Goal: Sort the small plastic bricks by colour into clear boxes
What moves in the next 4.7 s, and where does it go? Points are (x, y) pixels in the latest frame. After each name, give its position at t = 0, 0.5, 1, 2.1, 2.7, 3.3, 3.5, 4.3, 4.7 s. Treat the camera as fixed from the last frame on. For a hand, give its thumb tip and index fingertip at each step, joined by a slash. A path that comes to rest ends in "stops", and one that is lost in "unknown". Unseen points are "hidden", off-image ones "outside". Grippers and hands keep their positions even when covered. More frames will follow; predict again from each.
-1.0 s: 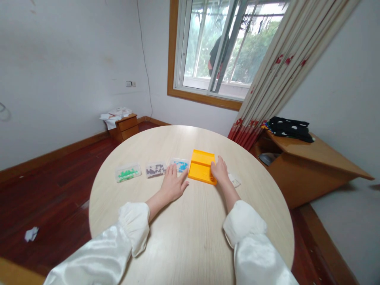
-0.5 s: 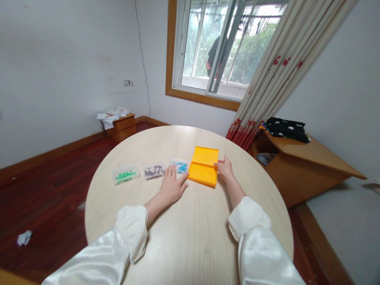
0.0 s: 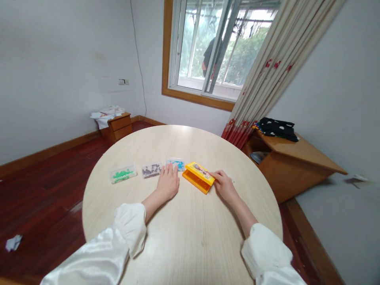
yellow plastic case: (198, 177) (199, 184) (200, 187) (202, 190) stops
clear box of green bricks: (123, 174) (123, 174) (123, 174) (125, 173) (133, 182) (147, 188) (146, 189) stops
clear box of dark brown bricks: (151, 169) (151, 169) (151, 169) (149, 169) (155, 169) (146, 180) (146, 180) (145, 185) (146, 186)
clear box of blue bricks: (176, 164) (176, 164) (176, 164) (176, 164) (176, 164) (176, 164) (173, 166) (141, 177) (142, 179)
left hand: (179, 178)/(176, 167) (177, 179)/(176, 167) (175, 179)/(177, 168) (127, 180)/(123, 166) (132, 190)/(131, 166) (145, 192)/(144, 170) stops
right hand: (216, 180)/(207, 175) (215, 188)/(205, 183) (203, 200)/(198, 185) (156, 179)/(150, 161) (155, 177)/(154, 162) (160, 174)/(160, 159) (175, 175)/(176, 159) (146, 192)/(143, 165) (147, 195)/(154, 162)

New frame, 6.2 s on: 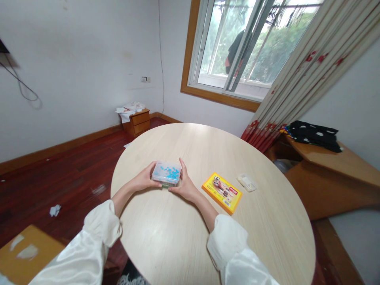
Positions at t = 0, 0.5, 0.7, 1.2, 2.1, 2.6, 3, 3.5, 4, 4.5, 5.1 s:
clear box of green bricks: (166, 186) (172, 186) (189, 187) (226, 191) stops
clear box of dark brown bricks: (166, 181) (175, 182) (193, 182) (232, 187) stops
clear box of blue bricks: (166, 173) (175, 174) (192, 175) (233, 180) (233, 180) (237, 180) (237, 182) (241, 183) (245, 182) stops
left hand: (163, 186)/(163, 164) (160, 185)/(160, 158) (161, 182)/(162, 161) (163, 174)/(162, 172) stops
right hand: (167, 190)/(181, 159) (176, 191)/(191, 161) (191, 192)/(208, 163) (230, 193)/(251, 172) (250, 190)/(260, 176) (237, 199)/(257, 172) (235, 194)/(248, 173) (236, 193)/(247, 177) (252, 189)/(263, 177) (249, 186)/(249, 176) (242, 185)/(244, 178)

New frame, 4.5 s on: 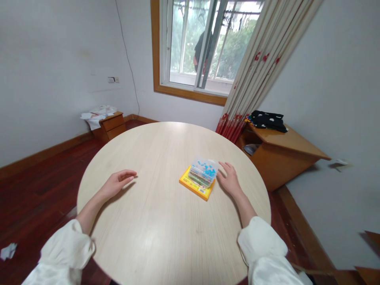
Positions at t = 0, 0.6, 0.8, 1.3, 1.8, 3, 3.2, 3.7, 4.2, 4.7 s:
small clear box for pale yellow bricks: (220, 170) (219, 168) (221, 167) (223, 167) (222, 169) (206, 164) (206, 165) (206, 165) (232, 156) (232, 156)
right hand: (219, 172)/(219, 163) (214, 172)/(216, 166) (216, 171)/(222, 166) (229, 176)/(226, 166) (220, 171)/(222, 166) (202, 168)/(203, 159) (202, 168)/(203, 159) (201, 170)/(203, 159) (210, 167)/(211, 159) (176, 205)/(172, 190)

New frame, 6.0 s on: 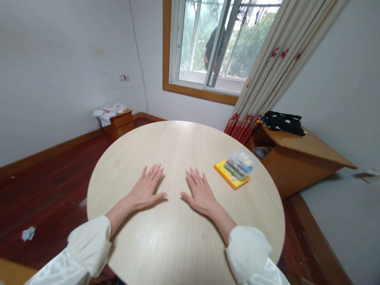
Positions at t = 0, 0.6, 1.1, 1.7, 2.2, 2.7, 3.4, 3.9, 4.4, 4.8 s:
left hand: (167, 195)/(164, 169) (171, 201)/(171, 176) unknown

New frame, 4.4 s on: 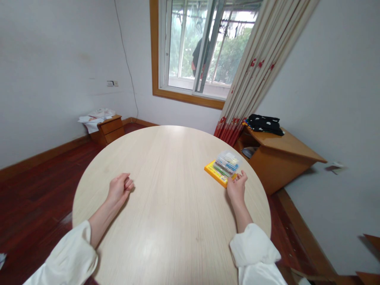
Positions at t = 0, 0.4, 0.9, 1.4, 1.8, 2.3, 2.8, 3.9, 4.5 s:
small clear box for pale yellow bricks: (230, 159) (230, 159) (230, 159) (230, 158) (206, 162) (174, 178) (177, 180) (177, 176) (172, 173)
left hand: (133, 174)/(121, 181) (132, 174)/(121, 181) (132, 174)/(121, 181) (132, 174)/(121, 182) (155, 175)/(144, 182) (176, 177)/(176, 179) (175, 179)/(179, 180) (173, 187)/(175, 172) (170, 182)/(165, 169)
right hand: (229, 176)/(241, 170) (229, 177)/(242, 170) (236, 171)/(249, 164) (226, 159)/(228, 153) (205, 166)/(204, 158) (177, 180)/(173, 174) (185, 175)/(180, 179) (188, 176)/(185, 171) (185, 179)/(178, 176)

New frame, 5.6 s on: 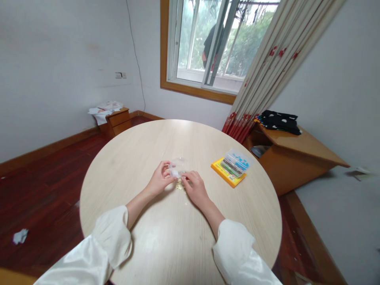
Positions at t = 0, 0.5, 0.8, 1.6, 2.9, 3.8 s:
clear box of blue bricks: (237, 161) (237, 161) (237, 161) (237, 162) (187, 172) (174, 177)
small clear box for pale yellow bricks: (178, 169) (198, 165) stops
left hand: (177, 178)/(172, 165) (176, 176)/(173, 166) (173, 175)/(174, 169) (170, 172)/(171, 171) (181, 178)/(182, 177) (180, 178)/(177, 169)
right hand: (182, 178)/(179, 178) (201, 171)/(200, 173) (202, 171)/(201, 170) (234, 163)/(240, 159) (186, 175)/(193, 173) (182, 180)/(177, 170)

